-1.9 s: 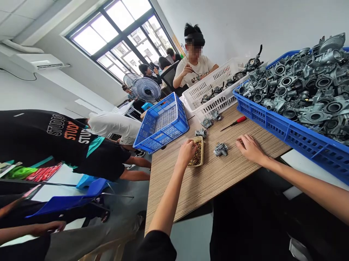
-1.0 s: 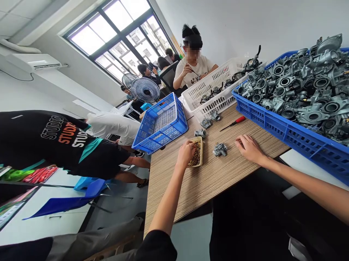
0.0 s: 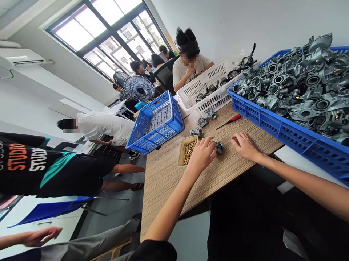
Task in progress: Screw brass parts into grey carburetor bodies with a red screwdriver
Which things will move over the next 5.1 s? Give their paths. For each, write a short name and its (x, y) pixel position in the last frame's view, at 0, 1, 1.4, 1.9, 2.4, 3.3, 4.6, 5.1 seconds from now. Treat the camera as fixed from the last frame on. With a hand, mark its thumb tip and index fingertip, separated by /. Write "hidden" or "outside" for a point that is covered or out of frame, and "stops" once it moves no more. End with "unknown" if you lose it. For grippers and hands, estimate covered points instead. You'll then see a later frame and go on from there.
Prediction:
grey carburetor body: (219, 147) (220, 148) (220, 148) (220, 148) (215, 146) (211, 143) stops
red-handled screwdriver: (230, 120) (230, 120) (230, 120) (230, 120) (230, 120) (226, 122) (219, 135) (219, 135)
right hand: (232, 140)/(232, 140) (232, 140)/(232, 140) (232, 140)/(231, 141) (232, 140)/(232, 140) (233, 134)/(231, 131) (229, 125)/(230, 124) (229, 130)/(219, 133) (228, 130)/(219, 134)

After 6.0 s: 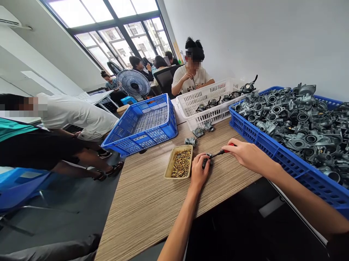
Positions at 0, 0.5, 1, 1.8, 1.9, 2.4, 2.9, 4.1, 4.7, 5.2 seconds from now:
right hand: (235, 150)/(223, 151) (226, 154)/(222, 149) (226, 157)/(225, 153) (227, 156)/(227, 153) (228, 157)/(226, 153) (228, 156)/(228, 153) (228, 156)/(228, 153) (227, 158)/(228, 156) stops

